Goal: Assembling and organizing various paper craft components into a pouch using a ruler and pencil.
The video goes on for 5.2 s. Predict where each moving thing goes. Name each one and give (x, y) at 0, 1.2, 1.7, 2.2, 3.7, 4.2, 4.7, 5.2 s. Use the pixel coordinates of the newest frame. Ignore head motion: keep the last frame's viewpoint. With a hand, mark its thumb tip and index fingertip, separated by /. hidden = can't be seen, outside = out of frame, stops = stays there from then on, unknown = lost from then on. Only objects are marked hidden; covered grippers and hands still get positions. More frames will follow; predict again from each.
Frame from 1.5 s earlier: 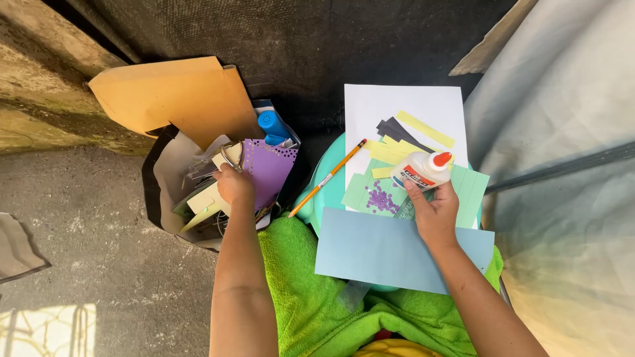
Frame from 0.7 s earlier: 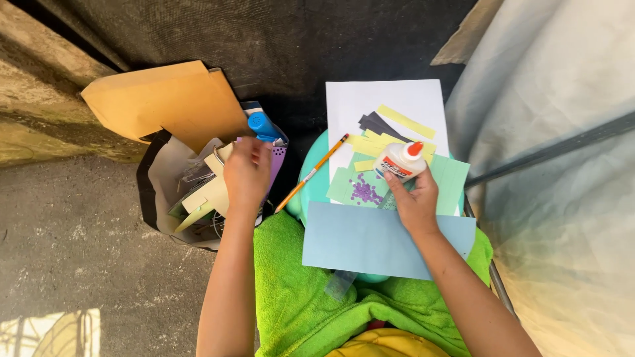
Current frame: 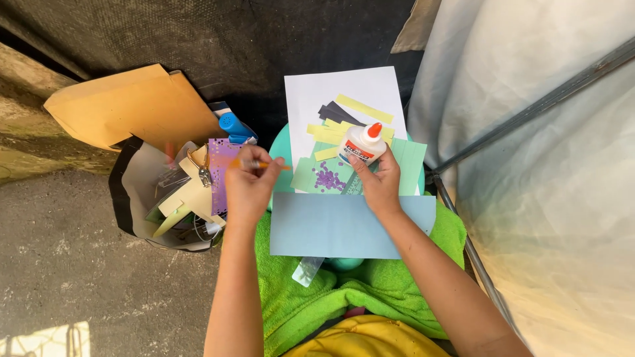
white glue bottle with orange cap: (363, 144) (283, 141) (287, 133) (286, 129) (284, 139) stops
orange pencil: (238, 163) (270, 178) (273, 168) (268, 165) (272, 287) (309, 284) (275, 290) (225, 290)
light blue paper sheet: (349, 226) (349, 226) (349, 226) (349, 226) (359, 222) (427, 197) (405, 224) (366, 237)
clear plastic ruler: (351, 187) (351, 187) (351, 187) (351, 187) (351, 187) (339, 206) (335, 198) (311, 212)
left hand: (280, 162)/(271, 165) (293, 153)/(284, 132) (295, 148)/(285, 124) (295, 145)/(279, 119) (298, 250)/(281, 240) (309, 264)/(305, 242) (278, 263)/(283, 240) (247, 260)/(249, 252)
right hand: (349, 158)/(358, 144) (348, 225)/(343, 201) (346, 232)/(342, 203) (347, 232)/(343, 201) (399, 238)/(382, 216) (475, 213)/(477, 189) (452, 230)/(439, 216) (384, 261)/(363, 243)

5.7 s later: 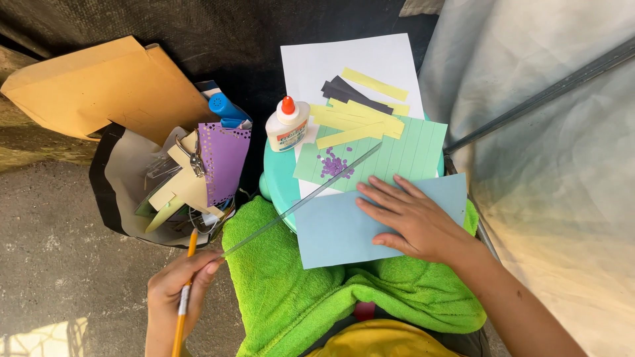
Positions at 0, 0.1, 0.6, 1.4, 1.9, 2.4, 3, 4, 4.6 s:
orange pencil: (185, 299) (177, 305) (163, 317) (201, 312) (215, 303) stops
clear plastic ruler: (301, 202) (300, 207) (278, 215) (296, 234) (302, 223) (300, 225) stops
pile of purple paper dots: (335, 167) (335, 167) (335, 167) (335, 167) (335, 167) (335, 167) (335, 167) (335, 158) (339, 154)
left hand: (220, 266)/(221, 254) (212, 275)/(213, 262) (195, 286)/(195, 276) (229, 283)/(228, 276) (239, 279)/(238, 265) stops
right hand: (373, 243)/(357, 200) (365, 242)/(348, 190) (353, 215)/(330, 169) (363, 151)/(357, 130) (362, 146)/(367, 137) (367, 129)/(370, 118) (376, 143)/(345, 135) (336, 169)/(334, 110) (352, 193)/(325, 164)

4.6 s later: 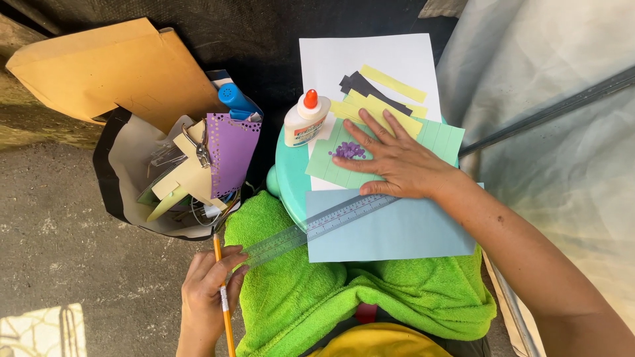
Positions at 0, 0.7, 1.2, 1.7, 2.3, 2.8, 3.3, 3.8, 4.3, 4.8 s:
bunch of yellow and black paper strips: (377, 102) (377, 102) (377, 102) (377, 102) (377, 102) (374, 101) (375, 93) (377, 83) (383, 83) (375, 90)
pile of purple paper dots: (350, 151) (350, 135) stops
left hand: (245, 273)/(243, 257) (247, 274)/(244, 257) (254, 275)/(245, 257) (261, 272)/(247, 252) stops
right hand: (364, 191)/(336, 161) (357, 180)/(339, 137) (371, 186)/(348, 152) (382, 189)/(353, 139) (378, 185)/(355, 144) (383, 128)/(394, 74) (387, 117)/(394, 87) (390, 102)/(396, 90) (396, 96)/(395, 84) (382, 112)/(392, 93)

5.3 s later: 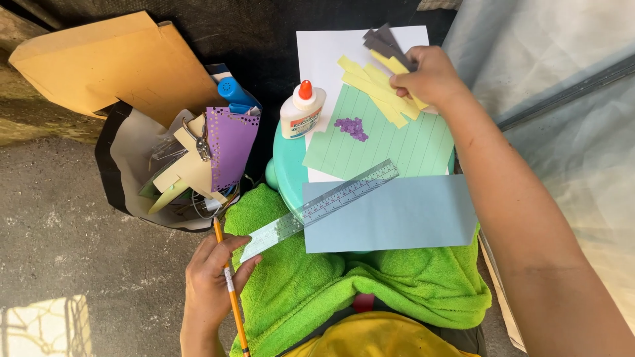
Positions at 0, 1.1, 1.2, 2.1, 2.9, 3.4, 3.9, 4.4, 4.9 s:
bunch of yellow and black paper strips: (387, 76) (381, 73) (381, 73) (409, 49) (387, 64) (352, 124) (362, 100) (364, 102) (356, 99)
pile of purple paper dots: (351, 128) (351, 128) (351, 128) (351, 128) (351, 128) (356, 131) (360, 135) (352, 116) (355, 112)
right hand: (396, 83)/(398, 73) (395, 97)/(402, 80) (393, 97)/(406, 70) (413, 72)/(404, 63) (395, 95)/(402, 88) (343, 146)/(372, 116) (350, 123)/(381, 99) (357, 118)/(388, 101) (347, 117)/(377, 98)

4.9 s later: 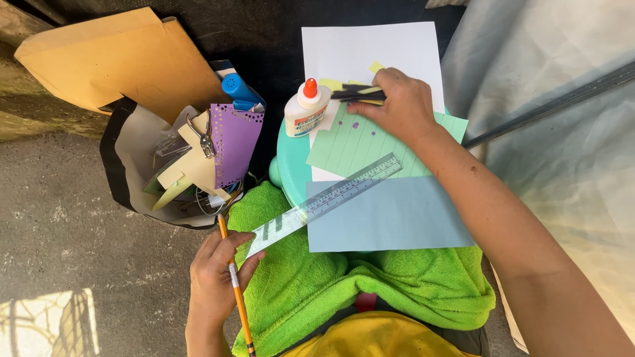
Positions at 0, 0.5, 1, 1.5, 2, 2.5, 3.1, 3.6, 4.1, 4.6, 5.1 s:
orange pencil: (235, 283) (234, 282) (235, 281) (236, 280) (236, 274) (249, 230) (259, 214) (252, 231) (351, 208) (346, 155) (326, 155)
clear plastic ruler: (323, 202) (323, 201) (322, 201) (323, 201) (322, 198) (338, 175) (344, 170) (341, 171) (336, 169) stops
bunch of yellow and black paper strips: (359, 93) (374, 60) (382, 59) (383, 72) (379, 73) (373, 74) (385, 81) stops
left hand: (263, 257)/(249, 237) (262, 256)/(248, 237) (262, 256)/(249, 235) (263, 255)/(249, 235) (260, 244)/(251, 227) (260, 211)/(265, 191) (258, 191)/(277, 179) (278, 191)/(279, 169) (352, 218)/(320, 191) (329, 155)/(332, 155) (219, 150)/(226, 161)
right hand: (350, 111)/(380, 93) (384, 78)/(380, 74) (399, 74)/(398, 76) (396, 77)/(394, 63) (396, 81)/(390, 63) (385, 93)/(380, 64) (362, 166)/(345, 115) (355, 168)/(345, 113) (391, 175)/(372, 131) (356, 180)/(341, 114) (335, 185)/(336, 118)

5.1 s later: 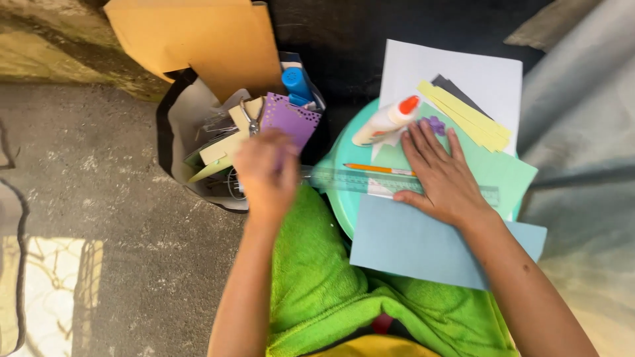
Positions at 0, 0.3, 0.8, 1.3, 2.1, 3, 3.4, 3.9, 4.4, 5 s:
clear plastic bag: (219, 122) (225, 122) (226, 99) (213, 85) (207, 96) (177, 77) stops
purple hole-punched paper: (291, 121) (291, 121) (291, 121) (291, 121) (291, 121) (298, 153) (293, 151) (298, 160) hidden hidden
cream card piece: (230, 141) (230, 141) (230, 141) (230, 141) (230, 141) (281, 143) (274, 139) (286, 148) (299, 155) (299, 156)
left hand: (290, 140)/(293, 152) (226, 133)/(221, 133) (192, 109)/(193, 106) (168, 92)/(156, 76) (237, 122)/(220, 119) (280, 183)/(281, 168) (284, 152)/(274, 184) (273, 143)/(264, 109) (297, 165)/(290, 155) (298, 166)/(291, 157)

